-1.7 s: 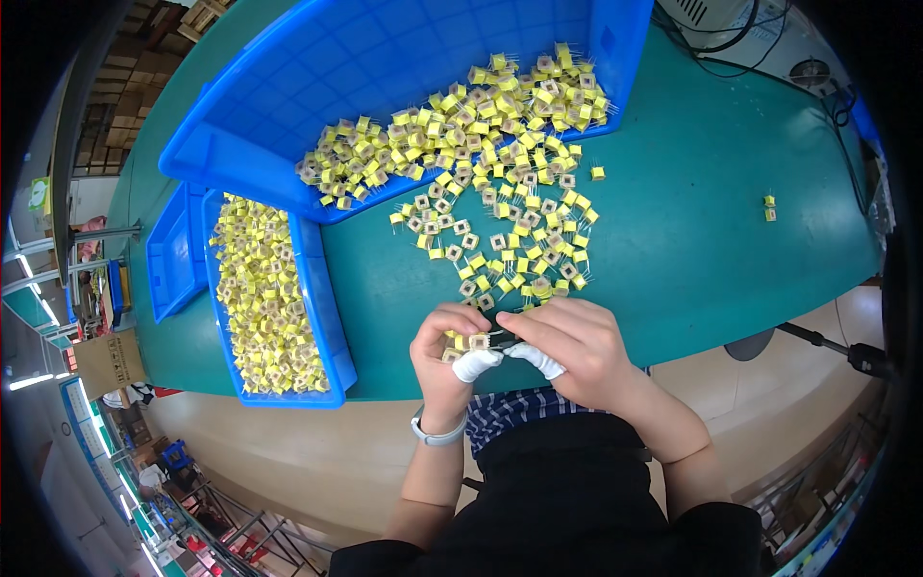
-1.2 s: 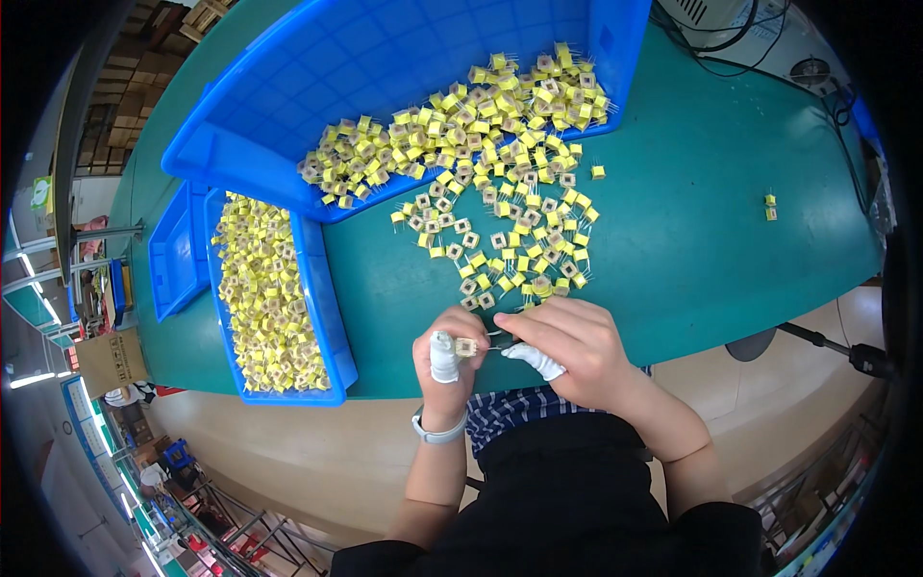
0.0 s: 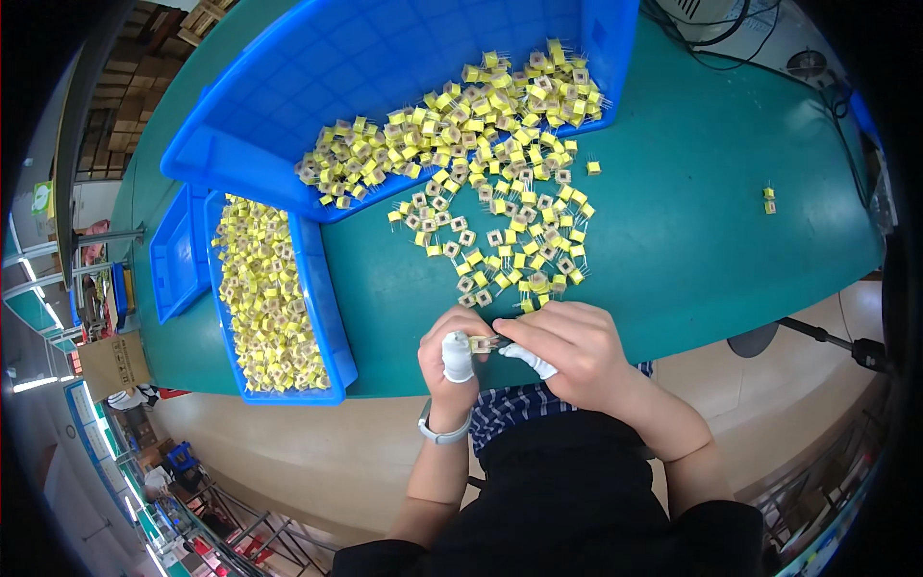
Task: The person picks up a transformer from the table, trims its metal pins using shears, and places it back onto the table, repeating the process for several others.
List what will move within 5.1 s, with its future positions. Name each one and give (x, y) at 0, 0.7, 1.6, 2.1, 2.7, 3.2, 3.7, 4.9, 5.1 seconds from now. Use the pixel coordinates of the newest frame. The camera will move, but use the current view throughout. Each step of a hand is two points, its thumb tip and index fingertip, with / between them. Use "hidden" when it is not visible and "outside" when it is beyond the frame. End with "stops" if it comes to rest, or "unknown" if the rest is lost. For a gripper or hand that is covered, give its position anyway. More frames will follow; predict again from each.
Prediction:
small black shears: (506, 342) (525, 327) (506, 339) (513, 331) (507, 329) (501, 331) (504, 318) (493, 303) (493, 303)
yellow transformer with metal pins: (480, 345) (415, 347) hidden hidden hidden hidden hidden hidden hidden
yellow transformer with metal pins: (467, 300) (467, 300) (485, 328) (500, 332) (487, 334) (466, 329) (472, 318) (467, 301) (471, 301)
handful of yellow transformers: hidden hidden (455, 344) (463, 347) (462, 345) (447, 336) (449, 325) (446, 312) (450, 312)
left hand: (480, 334)/(487, 337) (398, 316)/(410, 320) (494, 340)/(482, 320) (500, 347)/(483, 326) (497, 349)/(483, 324) (477, 342)/(467, 318) (482, 332)/(463, 305) (473, 308)/(464, 288) (478, 312)/(468, 291)
right hand: (525, 350)/(505, 323) (525, 343)/(523, 306) (520, 352)/(501, 320) (523, 342)/(506, 310) (522, 345)/(503, 312) (516, 338)/(498, 307) (523, 325)/(505, 293) (515, 310)/(491, 283) (513, 309)/(493, 283)

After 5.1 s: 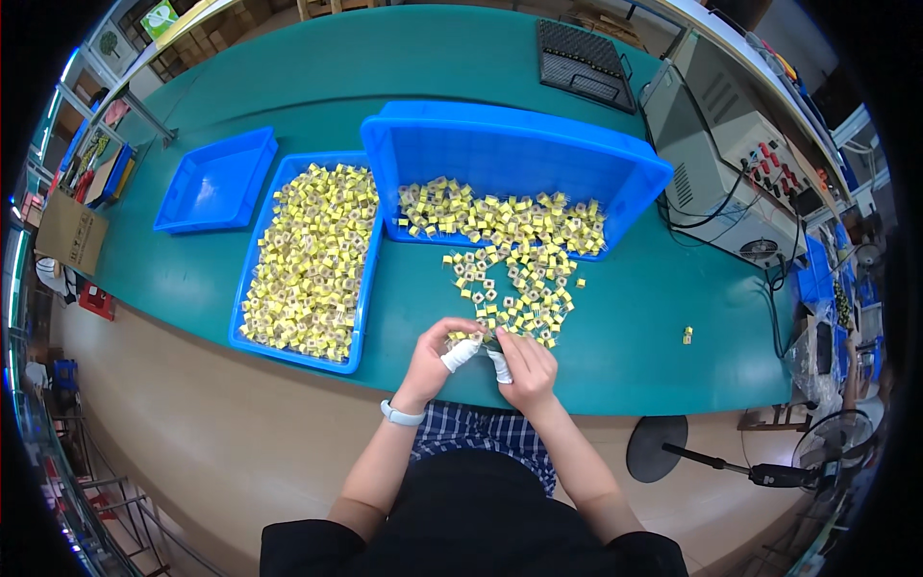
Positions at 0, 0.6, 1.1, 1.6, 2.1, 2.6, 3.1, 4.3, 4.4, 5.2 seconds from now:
left hand: (477, 347)/(474, 331) (478, 350)/(478, 336) (463, 344)/(470, 341) (468, 345)/(474, 344) (469, 344)/(476, 347) (433, 322)/(445, 332) (471, 338)/(473, 320) (469, 356)/(470, 337) stops

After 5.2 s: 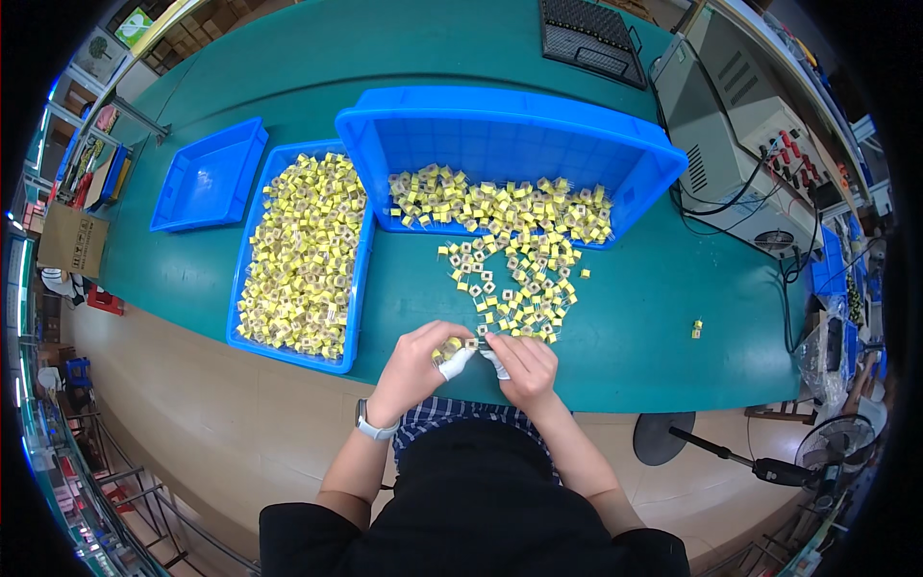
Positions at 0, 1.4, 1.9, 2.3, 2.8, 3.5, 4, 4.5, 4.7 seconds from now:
small black shears: (486, 346) (495, 348) (488, 355) (527, 355) (541, 352) (563, 330) (582, 256) (554, 266) (550, 273)
left hand: (467, 356)/(468, 338) (464, 336)/(481, 337) (449, 336)/(463, 345) (304, 276)/(280, 262) (292, 299)/(285, 254) (465, 279)/(457, 246) (490, 274)/(493, 249) (507, 274)/(509, 248) (495, 275)/(497, 255)
right hand: (496, 357)/(492, 332) (497, 359)/(498, 343) (498, 366)/(495, 352) (523, 361)/(532, 350) (536, 358)/(548, 345) (559, 339)/(566, 321) (579, 269)/(584, 253) (552, 276)/(556, 257) (547, 284)/(549, 266)

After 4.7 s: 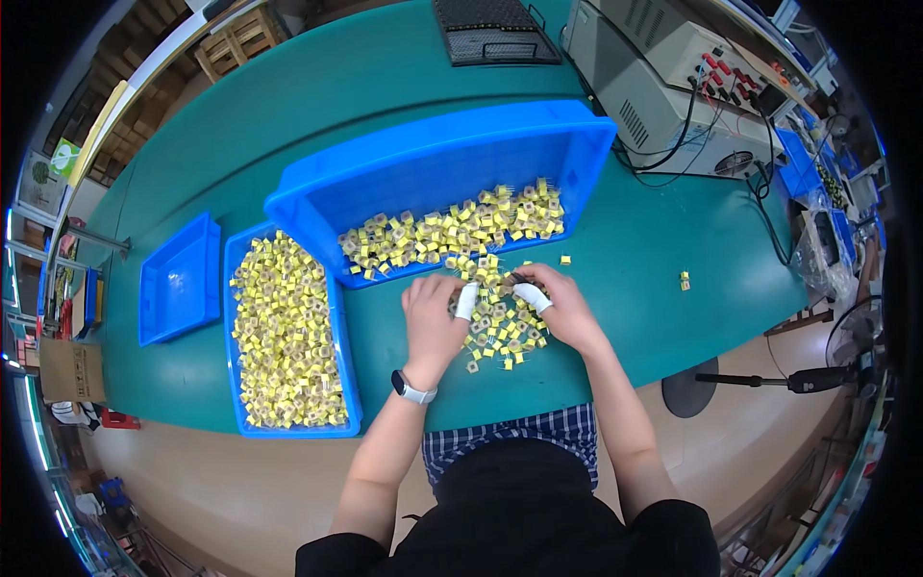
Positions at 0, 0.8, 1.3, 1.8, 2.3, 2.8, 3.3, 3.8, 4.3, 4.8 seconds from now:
small black shears: (521, 278) (561, 283) (564, 283) (504, 281) (509, 293) (511, 293) (508, 294) (505, 297) (506, 298) (513, 291)
yellow transformer with metal pins: hidden hidden (479, 284) (473, 279) (491, 291) (489, 291) (491, 292) (489, 293) (492, 298) hidden
left hand: (468, 298)/(464, 279) (474, 297)/(476, 285) (478, 299)/(479, 271) (480, 287)/(480, 268) (491, 303)/(491, 283) (491, 297)/(483, 281) (485, 288)/(492, 288) (481, 286)/(491, 288) (486, 290)/(494, 293) (465, 290)/(465, 271)
right hand: (521, 290)/(518, 272) (553, 291)/(553, 276) (557, 293)/(556, 276) (512, 298)/(501, 269) (519, 301)/(510, 271) (518, 305)/(509, 276) (516, 304)/(511, 281) (516, 309)/(509, 283) (515, 310)/(508, 285) (519, 304)/(512, 274)

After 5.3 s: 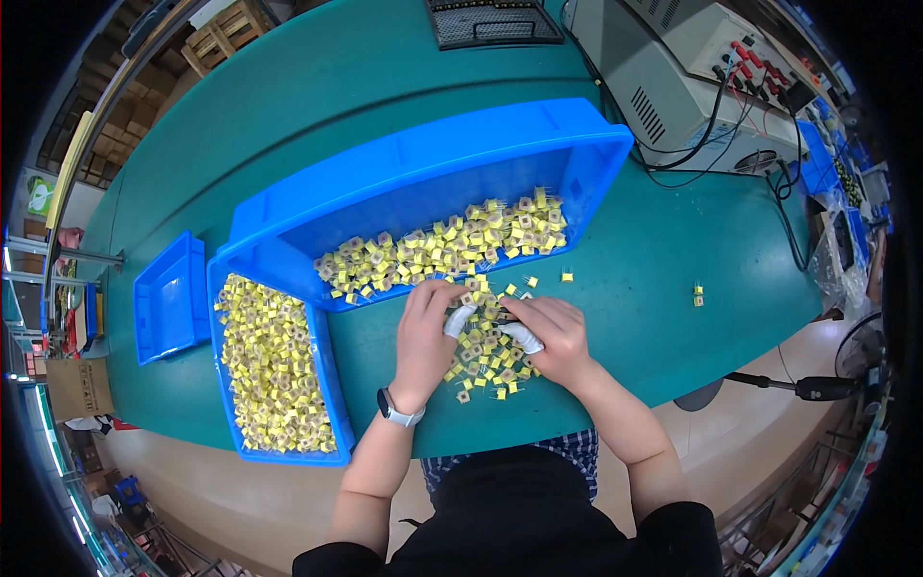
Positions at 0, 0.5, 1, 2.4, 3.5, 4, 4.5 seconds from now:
small black shears: (506, 317) (505, 316) (504, 316) (501, 323) (498, 324) (498, 324) (528, 305)
yellow transformer with metal pins: (469, 299) (483, 321) (478, 319) (473, 325) (475, 325) (475, 324) hidden
left hand: (462, 314)/(466, 290) (485, 333)/(481, 312) (471, 314)/(482, 316) (483, 334)/(466, 317) (467, 319)/(493, 310) (465, 320)/(491, 314) (440, 302)/(468, 309)

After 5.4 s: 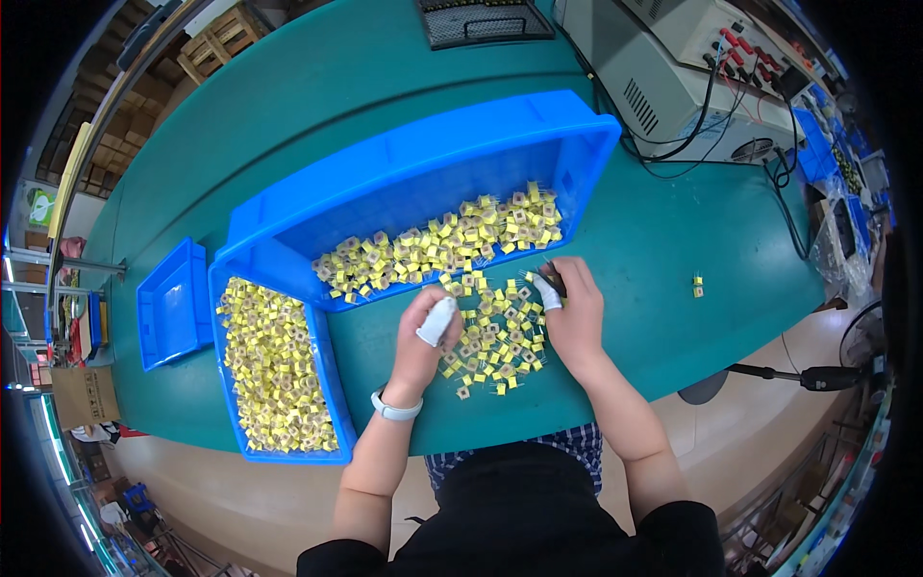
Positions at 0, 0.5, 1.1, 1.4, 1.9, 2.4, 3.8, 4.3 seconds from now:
small black shears: (552, 278) (536, 292) (512, 312) (501, 319) (497, 321) hidden (514, 310) (503, 307)
left hand: (445, 298)/(450, 318) (484, 320)/(488, 303) (458, 316)/(476, 296) (465, 322)/(469, 311) (467, 322)/(475, 315) (468, 324)/(476, 318) (415, 294)/(429, 299) (473, 323)/(470, 302)
right hand: (554, 287)/(551, 268) (500, 337)/(493, 318) (510, 323)/(501, 289) (504, 328)/(499, 301) (501, 331)/(497, 308) unknown

